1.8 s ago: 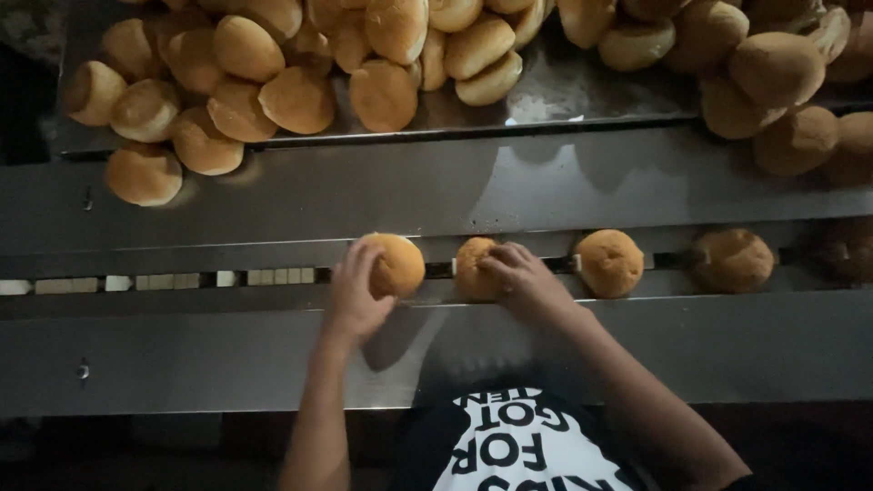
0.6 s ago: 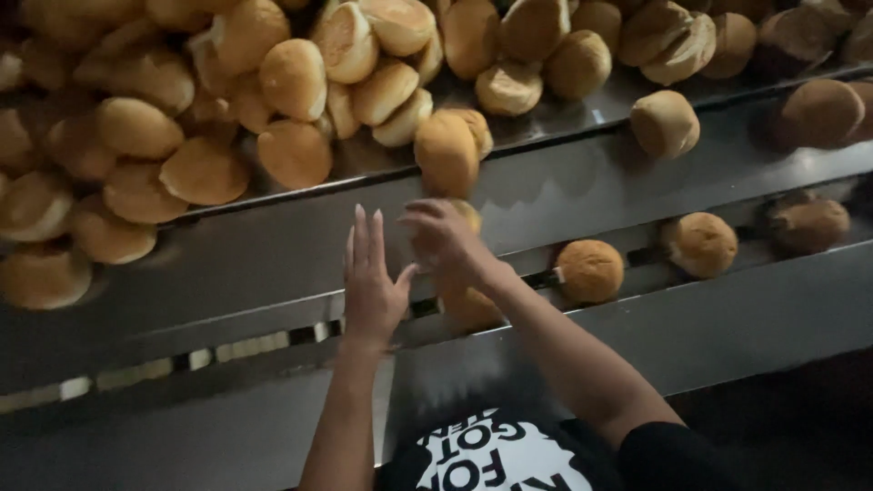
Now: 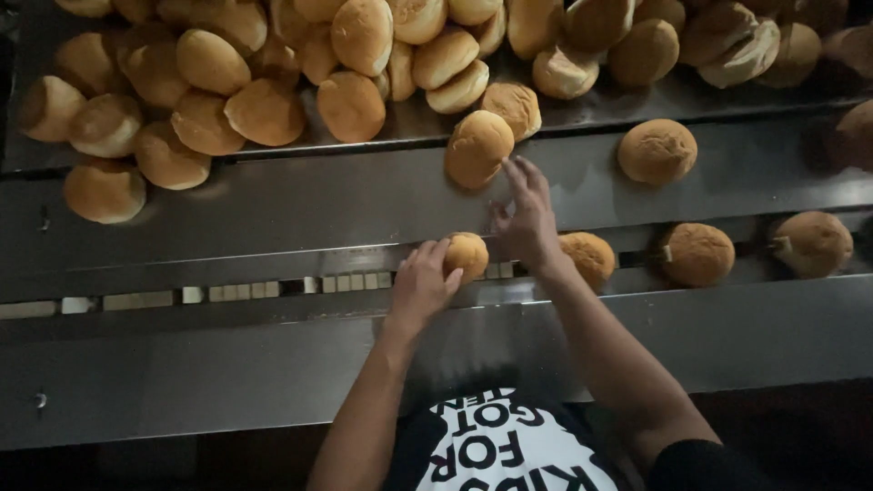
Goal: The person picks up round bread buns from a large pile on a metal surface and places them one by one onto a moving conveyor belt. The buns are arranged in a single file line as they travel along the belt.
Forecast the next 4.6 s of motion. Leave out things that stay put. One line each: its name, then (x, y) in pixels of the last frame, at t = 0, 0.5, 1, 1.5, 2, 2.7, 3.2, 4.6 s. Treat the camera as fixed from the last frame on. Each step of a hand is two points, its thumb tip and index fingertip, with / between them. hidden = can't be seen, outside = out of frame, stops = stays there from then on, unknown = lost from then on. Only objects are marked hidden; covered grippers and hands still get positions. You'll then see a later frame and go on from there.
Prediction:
bread bun: (465, 255) (441, 293) (678, 228) (678, 228) (678, 228) (678, 228) (678, 228) hidden
bread bun: (479, 147) (455, 157) (637, 261) (776, 221) (776, 221) (776, 221) hidden hidden
bread bun: (511, 109) (511, 109) (511, 109) (516, 117) (420, 220) (850, 283) stops
bread bun: (656, 151) (656, 151) (656, 151) (662, 153) (500, 264) (575, 262) stops
bread bun: hidden hidden outside outside outside outside outside (553, 141)
bread bun: (351, 106) (351, 106) (351, 106) (351, 106) (351, 106) (351, 106) (355, 103) (336, 185)
left hand: (463, 271)/(450, 241) (419, 280)/(406, 270) (452, 230)/(444, 210) (497, 165)/(499, 129) (407, 251)/(401, 239) (406, 201)/(375, 170) (382, 119)/(338, 69) (474, 229)/(452, 214)
right hand: (495, 206)/(505, 160) (467, 185)/(476, 135) (635, 287)/(647, 250) (655, 183)/(704, 142) (507, 297)/(509, 240) (527, 137)/(546, 95) (442, 26)/(452, 3) (566, 235)/(587, 197)

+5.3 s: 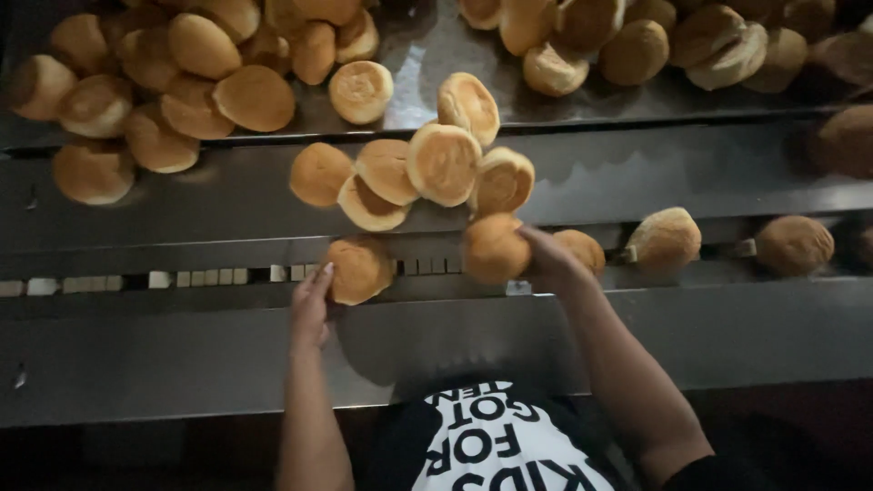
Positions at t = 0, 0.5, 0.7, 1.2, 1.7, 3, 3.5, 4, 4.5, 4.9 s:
bread bun: (664, 240) (739, 225) (766, 245) (856, 241) (856, 241) hidden hidden hidden hidden hidden
bread bun: (496, 248) (563, 258) (563, 258) (563, 258) (563, 258) hidden hidden hidden hidden hidden
bread bun: (359, 269) (434, 266) (434, 266) (434, 266) (434, 266) (434, 266) (434, 266) hidden hidden hidden
bread bun: (445, 164) (445, 164) (445, 164) (486, 179) (440, 189) (429, 283) (422, 335) stops
bread bun: (502, 183) (502, 183) (502, 183) (557, 192) (480, 264) (564, 310) stops
bread bun: (469, 106) (469, 106) (469, 106) (469, 106) (469, 106) (276, 296) (352, 293) stops
bread bun: (371, 206) (371, 206) (371, 206) (371, 206) (371, 206) (371, 206) (378, 216) (236, 281) (309, 275) (319, 265)
bread bun: (387, 169) (387, 169) (387, 169) (387, 169) (387, 169) (387, 169) (377, 169) (377, 180) (379, 275) (346, 277)
left hand: (331, 263)/(327, 263) (367, 263)/(358, 245) (411, 250)/(395, 221) (476, 223)/(493, 173) (440, 179)/(432, 175) (321, 253)/(308, 254) (394, 238)/(372, 207) (234, 262)/(245, 288) (314, 258)/(301, 259) (363, 270)/(348, 250)
right hand: (507, 225)/(497, 233) (707, 223)/(728, 205) (771, 231)/(790, 249) (527, 228)/(538, 182) (486, 249)/(490, 237) (475, 292)/(469, 241) (398, 213)/(406, 158) (415, 160)/(404, 171) (441, 290)/(441, 258) (468, 241)/(463, 212)

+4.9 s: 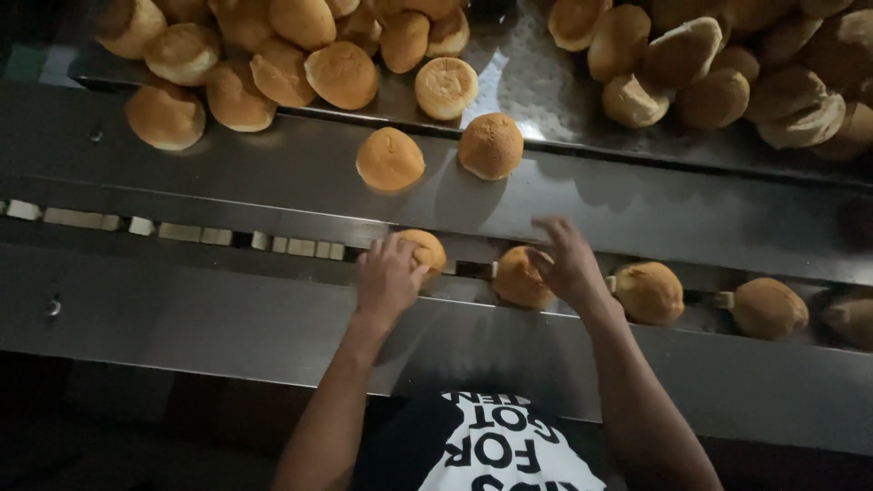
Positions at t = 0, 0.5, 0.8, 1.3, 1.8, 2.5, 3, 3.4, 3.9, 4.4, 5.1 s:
bread bun: (417, 255) (622, 295) (622, 295) (622, 295) (622, 295) (622, 295) (622, 295) hidden hidden hidden hidden
bread bun: (390, 160) (384, 161) (336, 224) (311, 247) (373, 248) (373, 248) (373, 248) (373, 248) (373, 248) (373, 248) hidden
bread bun: (491, 146) (449, 177) (403, 260) (429, 265) (493, 266) (493, 266) (493, 266) (493, 266) hidden hidden hidden
bread bun: (342, 75) (342, 75) (342, 75) (342, 75) (341, 176) (239, 244) (109, 177) stops
bread bun: (446, 87) (446, 87) (446, 87) (446, 87) (480, 174) (352, 257) (225, 191) stops
bread bun: (282, 72) (282, 72) (282, 72) (282, 72) (282, 72) (282, 72) (282, 72) (278, 157) (259, 197) (244, 235) (232, 232)
bread bun: hidden (401, 108) (401, 108) (401, 108) (401, 108) (401, 108) (401, 108) (365, 105) (331, 200) (285, 243) (302, 252)
bread bun: hidden (283, 85) (283, 85) (283, 85) (283, 85) (283, 85) (283, 85) (283, 85) (283, 85) (283, 85) (312, 212)
left hand: (424, 265)/(413, 243) (389, 190)/(378, 149) (345, 248)/(342, 217) (333, 269)/(331, 238) (366, 209)/(331, 165) (282, 274)/(259, 229) (291, 196)/(257, 159) (302, 193)/(282, 157) (253, 235)/(263, 195) (231, 259)/(247, 232) (234, 266)/(231, 231)
right hand: (531, 258)/(531, 228) (452, 208)/(462, 162) (423, 289)/(414, 249) (471, 269)/(473, 227) (493, 202)/(502, 171) (405, 256)/(408, 251) (419, 201)/(429, 170) (388, 140)/(406, 88) (386, 232)/(399, 187) (351, 247)/(350, 204) (365, 250)/(365, 197)

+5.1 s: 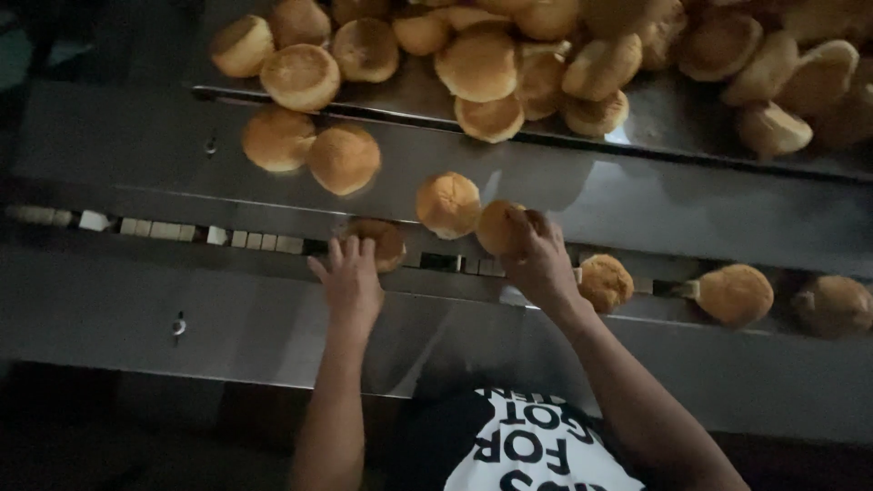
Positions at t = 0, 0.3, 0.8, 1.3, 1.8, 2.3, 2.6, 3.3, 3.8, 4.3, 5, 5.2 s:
bread bun: (372, 245) (399, 252) (399, 252) (610, 269) outside outside outside outside outside hidden hidden hidden
bread bun: (449, 205) (473, 225) (418, 238) (481, 257) (856, 209) stops
bread bun: (503, 229) (525, 254) (611, 276) outside outside outside outside outside hidden hidden hidden hidden
bread bun: (596, 112) (596, 112) (596, 112) (596, 112) (596, 112) (594, 122) (614, 214) (583, 271) outside stops
bread bun: (602, 65) (602, 65) (602, 65) (602, 65) (602, 65) (598, 71) (580, 137) (516, 261) (586, 259) (767, 271) stops
bread bun: hidden hidden hidden hidden outside outside outside outside (836, 26) (719, 136) (828, 239) (712, 258)
bread bun: hidden hidden hidden hidden hidden hidden hidden (559, 91) (559, 91) (584, 89) (616, 198) (558, 251)
left hand: (375, 280)/(370, 244) (471, 255)/(477, 212) (420, 259)/(395, 215) (461, 279)/(436, 226) (622, 120)/(629, 55) (581, 94)/(573, 64) (564, 141)/(542, 123) (478, 276)/(464, 250) (546, 263)/(529, 241) (533, 141)/(555, 77) (535, 236)/(539, 189) (483, 284)/(473, 247)
right hand: (506, 261)/(508, 208) (519, 285)/(526, 239) (593, 307)/(588, 264) (568, 296)/(559, 263) (619, 190)/(630, 159) (592, 149)/(596, 126) (635, 212)/(619, 202) (590, 258)/(593, 243) (585, 124)/(621, 48) (595, 150)/(583, 139) (617, 251)/(600, 230) (581, 256)/(576, 237)

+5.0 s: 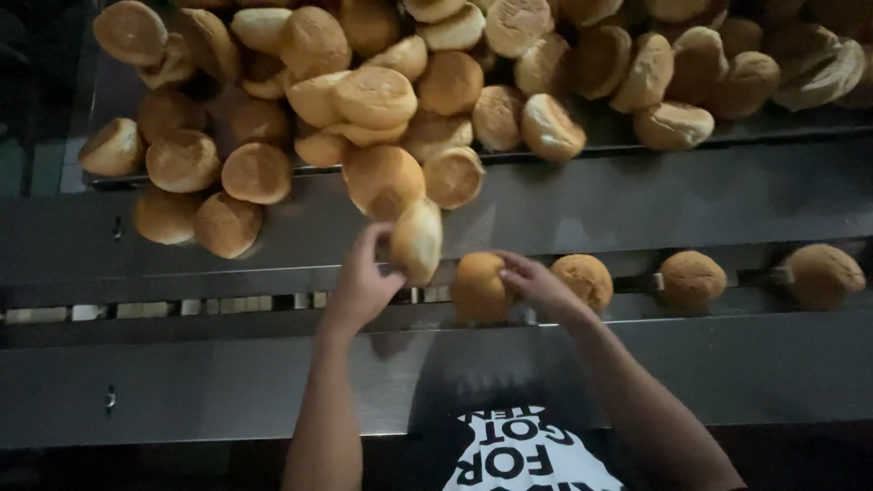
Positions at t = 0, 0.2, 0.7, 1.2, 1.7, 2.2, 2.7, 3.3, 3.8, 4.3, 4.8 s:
bread bun: (483, 286) (464, 300) (700, 392) (700, 392) (700, 392) (700, 392) (700, 392) hidden hidden hidden hidden
bread bun: (416, 241) (361, 304) (427, 308) (516, 334) (798, 416) (798, 416) (798, 416) (798, 416) (798, 416) hidden hidden
bread bun: (552, 127) (552, 127) (568, 188) (517, 337) (436, 334) (658, 423) (658, 423) (658, 423) (658, 423) (658, 423) hidden
bread bun: (383, 180) (383, 180) (383, 180) (404, 213) (378, 266) (391, 305) (852, 291) stops
bread bun: hidden (425, 239) (425, 239) (425, 239) (425, 239) (425, 239) (418, 228) (316, 304) (363, 300) (591, 294) (591, 294)
bread bun: (453, 176) (453, 176) (453, 176) (453, 176) (453, 176) (453, 176) (454, 210) (428, 310) (720, 303) stops
bread bun: (672, 125) (672, 125) (672, 125) (672, 125) (672, 125) (672, 125) (672, 125) (672, 125) (672, 125) (642, 176) (481, 310)
bread bun: hidden hidden hidden hidden (389, 204) (389, 204) (389, 204) (389, 204) (389, 204) (405, 200) (393, 235)
left hand: (398, 277)/(397, 230) (357, 331)/(348, 295) (432, 316)/(423, 293) (419, 249)/(375, 200) (396, 279)/(350, 229) (416, 317)/(372, 275) (437, 246)/(414, 207) (309, 298)/(299, 295) (344, 305)/(339, 308) (425, 235)/(386, 189) (371, 223)/(387, 238)
right hand: (500, 274)/(490, 253) (486, 279)/(483, 260) (536, 222)/(551, 178) (515, 273)/(509, 251) (444, 280)/(446, 267) (493, 244)/(486, 213) (465, 213)/(467, 189) (433, 276)/(435, 275) (549, 223)/(563, 199) (634, 184)/(646, 165) (491, 292)/(487, 278)

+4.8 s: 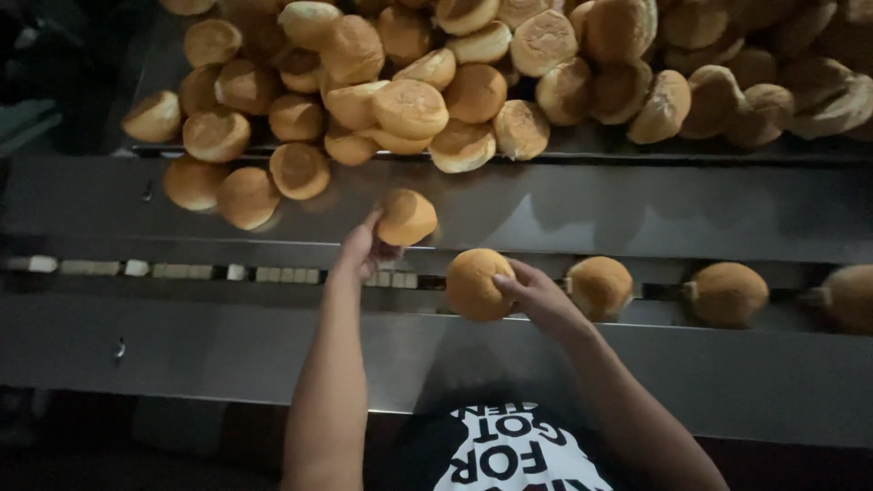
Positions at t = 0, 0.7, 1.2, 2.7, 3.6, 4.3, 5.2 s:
bread bun: (480, 284) (465, 285) (533, 289) (533, 289) (533, 289) hidden hidden
bread bun: (405, 217) (356, 281) (392, 281) (392, 281) (392, 281) (392, 281) hidden
bread bun: (521, 130) (521, 130) (516, 133) (482, 282) hidden (694, 287) (694, 287)
bread bun: (461, 146) (461, 146) (461, 146) (366, 277) (478, 274) stops
bread bun: (475, 93) (475, 93) (475, 93) (475, 93) (470, 109) (464, 280) (576, 285)
stuck-together bread buns: (394, 110) (394, 110) (394, 110) (394, 110) (400, 109) (412, 165) (348, 303)
bread bun: hidden hidden hidden hidden hidden (428, 199) (506, 284)
left hand: (385, 207)/(398, 223) (353, 291)/(334, 279) (443, 252)/(430, 217) (348, 281)/(341, 270) (418, 150)/(406, 99) (351, 181)/(370, 165) (292, 316)/(324, 291)
right hand: (493, 276)/(491, 265) (480, 251)/(489, 244) (516, 170)/(532, 121) (502, 272)/(508, 267) (471, 148)/(487, 100) (488, 312)/(461, 265) (512, 276)/(521, 254)

